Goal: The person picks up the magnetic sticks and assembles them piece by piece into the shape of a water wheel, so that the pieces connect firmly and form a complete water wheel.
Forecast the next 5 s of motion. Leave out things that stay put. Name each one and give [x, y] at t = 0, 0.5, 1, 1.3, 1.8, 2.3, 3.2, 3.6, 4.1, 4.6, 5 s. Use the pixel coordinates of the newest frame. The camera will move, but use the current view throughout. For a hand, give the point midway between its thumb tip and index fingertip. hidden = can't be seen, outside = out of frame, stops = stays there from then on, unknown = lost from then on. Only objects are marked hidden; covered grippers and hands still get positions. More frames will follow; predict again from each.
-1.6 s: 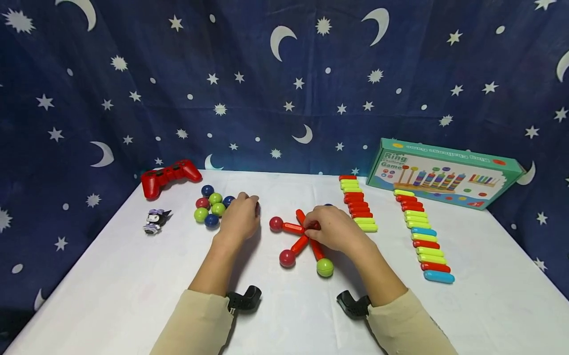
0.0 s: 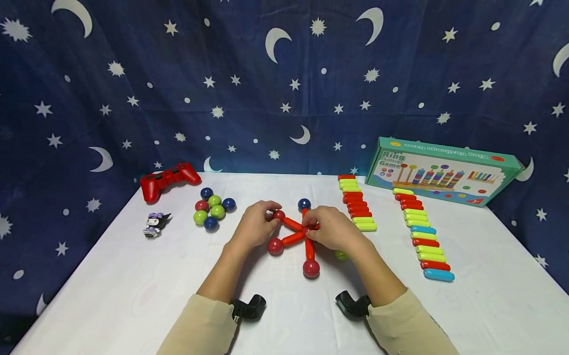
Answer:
red magnetic ball: [276, 247] hidden hidden hidden hidden hidden [290, 275] [293, 277] [303, 271] [317, 272] [318, 273]
lime magnetic stick: [366, 228] [365, 228] [363, 227] [363, 228] [356, 233] [338, 234] [330, 226] [329, 224] [310, 212] [301, 213] [301, 213]
lime magnetic stick: [364, 220] [364, 220] [364, 220] hidden hidden hidden hidden hidden [359, 222] [343, 218] [329, 225]
left hand: [282, 214] [313, 230] [314, 234] [313, 234] [312, 234] [314, 233] [316, 244] [317, 243] [308, 235] stops
right hand: [306, 233] [341, 215] [367, 227] [366, 233] [354, 233] [338, 230] [331, 221] [342, 212] [363, 224] [341, 221] [328, 224]

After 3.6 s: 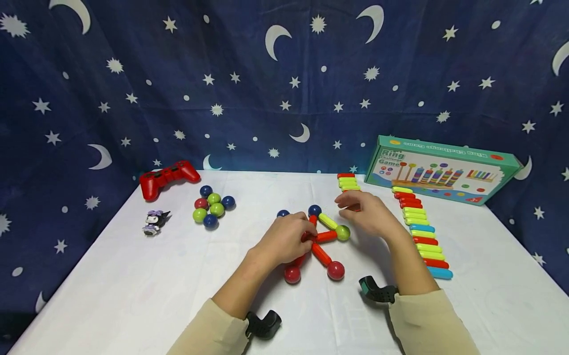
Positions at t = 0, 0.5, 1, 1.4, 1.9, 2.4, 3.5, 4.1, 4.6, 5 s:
red magnetic ball: [293, 275] [303, 269] [317, 270] [318, 271] [320, 275] [340, 271] [338, 236] [343, 244] [340, 238] [338, 234]
red magnetic ball: hidden hidden hidden hidden hidden [298, 284] [323, 272] [324, 276] [329, 279] [332, 280]
lime magnetic stick: [328, 222] [309, 210] [300, 211] [301, 211] [303, 214] hidden hidden hidden hidden hidden
lime magnetic stick: hidden [358, 220] [342, 216] [329, 223] [327, 224] [318, 221] [297, 213] [303, 215] stops
red magnetic stick: [365, 214] [365, 214] [365, 214] [365, 214] [365, 214] [365, 214] [359, 222] [338, 227] [326, 228] [326, 227]
left hand: [316, 241] [307, 234] [306, 236] [309, 235] [312, 240] [315, 247] [310, 238] [314, 241] stops
right hand: [341, 211] [362, 222] [341, 219] [327, 222] [327, 226] [323, 220] [359, 226] [334, 221] [326, 223] [327, 221]

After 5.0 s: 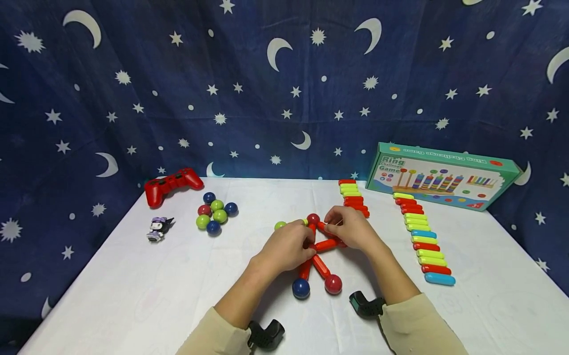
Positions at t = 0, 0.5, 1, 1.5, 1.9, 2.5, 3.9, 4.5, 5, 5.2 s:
magnetic stick-and-ball wheel: [311, 250] [307, 247] [302, 245] [306, 248] [301, 243] [305, 247] [316, 252] [315, 252] [311, 246] [307, 244]
red magnetic ball: [339, 239] [337, 234] [307, 216] [314, 219] [305, 215] [314, 220] [312, 222] [310, 221] [295, 217] [288, 216]
red magnetic ball: [333, 285] [333, 278] [336, 247] [341, 253] [335, 244] [339, 242] [345, 237] [343, 236] [329, 223] [321, 219]
red magnetic stick: [325, 230] [322, 226] [295, 216] [300, 219] [293, 216] [301, 220] hidden hidden hidden hidden
red magnetic stick: [365, 214] [356, 214] [360, 217] [357, 225] [337, 219] [330, 224] [332, 229] [330, 228] [315, 221] [308, 218]
red magnetic stick: [359, 208] [359, 208] [359, 208] [359, 208] [359, 208] [359, 208] hidden [356, 209] [358, 220] [351, 222]
left hand: [316, 251] [313, 248] [306, 243] [311, 245] [306, 243] [312, 247] [323, 255] [322, 254] [316, 245] [312, 243]
right hand: [329, 227] [362, 216] [362, 222] [352, 226] [334, 219] [328, 223] [342, 216] [357, 216] [359, 224] [351, 226]

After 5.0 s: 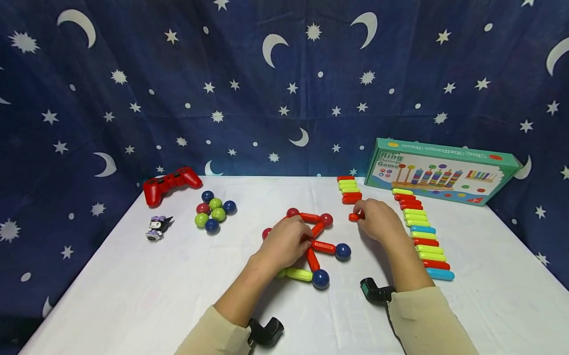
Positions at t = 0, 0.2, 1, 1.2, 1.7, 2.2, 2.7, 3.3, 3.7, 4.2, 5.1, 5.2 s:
red magnetic ball: [293, 214] [285, 214] [283, 214] [280, 219] [273, 234] [262, 236] [262, 236] [261, 236] [261, 236] [262, 236] [266, 230] [268, 228]
red magnetic ball: [326, 220] [319, 216] [316, 215] [312, 215] [304, 220] [290, 216] [289, 216] [288, 215] [287, 215] [288, 215] [292, 213] [295, 210]
lime magnetic stick: [300, 275] [302, 273] [304, 273] [313, 276] [334, 282] [329, 269] [330, 269] [330, 266] [330, 266] [329, 267] [329, 264] [328, 262]
lime magnetic stick: hidden hidden hidden [283, 269] [298, 285] [296, 280] [296, 281] [297, 279] [298, 278] [297, 279] [295, 273] [295, 269]
red magnetic stick: [309, 218] [302, 215] [302, 215] [301, 218] hidden hidden hidden hidden hidden hidden [282, 220] [284, 217]
red magnetic stick: [355, 217] [348, 219] [326, 227] [324, 226] [321, 228] [306, 220] [307, 221] [306, 219] [305, 219] [306, 220] [309, 218] [311, 215]
red magnetic stick: [350, 201] [350, 201] [350, 201] [350, 201] [351, 202] [352, 205] [354, 214] [344, 220] [334, 233] stops
left hand: [313, 243] [310, 240] [311, 241] [312, 245] [320, 254] [311, 248] [311, 247] [311, 247] [311, 247] [311, 247] [309, 244] [309, 241]
right hand: [357, 221] [349, 223] [327, 227] [326, 225] [350, 205] [353, 206] [353, 217] [341, 217] [333, 230] [332, 237] [331, 225] [332, 224]

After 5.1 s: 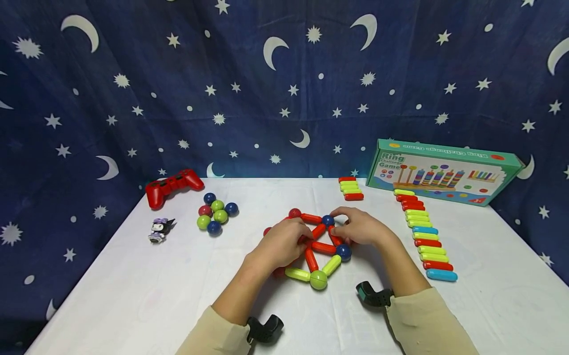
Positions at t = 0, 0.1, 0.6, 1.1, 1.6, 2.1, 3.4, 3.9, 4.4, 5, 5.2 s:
red magnetic stick: [354, 197] [354, 197] [353, 197] [355, 201] [355, 210] [342, 196] [305, 225] stops
blue magnetic ball: [232, 209] [232, 209] [232, 209] [232, 209] [232, 209] [232, 209] [235, 206] [244, 203] [286, 198] [306, 212] [307, 212]
left hand: [311, 245] [311, 242] [310, 238] [310, 237] [310, 238] [309, 235] [234, 202] [247, 201] [286, 196] [307, 211] [307, 211]
right hand: [333, 226] [334, 225] [351, 204] [356, 202] [358, 213] [343, 199] [306, 227] [305, 227] [306, 228] [312, 224] [332, 203]

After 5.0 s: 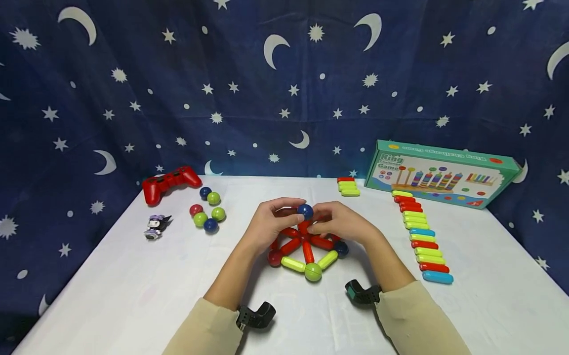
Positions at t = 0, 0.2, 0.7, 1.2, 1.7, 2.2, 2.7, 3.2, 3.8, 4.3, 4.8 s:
lime magnetic stick: [350, 193] [350, 193] [350, 193] [352, 204] [329, 204] [321, 205] stops
lime magnetic stick: [348, 187] [348, 187] [348, 187] [348, 187] hidden hidden hidden [347, 188] [348, 194] [343, 194] [331, 207]
right hand: [310, 224] [331, 203] [355, 195] [354, 206] [329, 207] [321, 207] [334, 190] [349, 189] [350, 194] [343, 195] [333, 204]

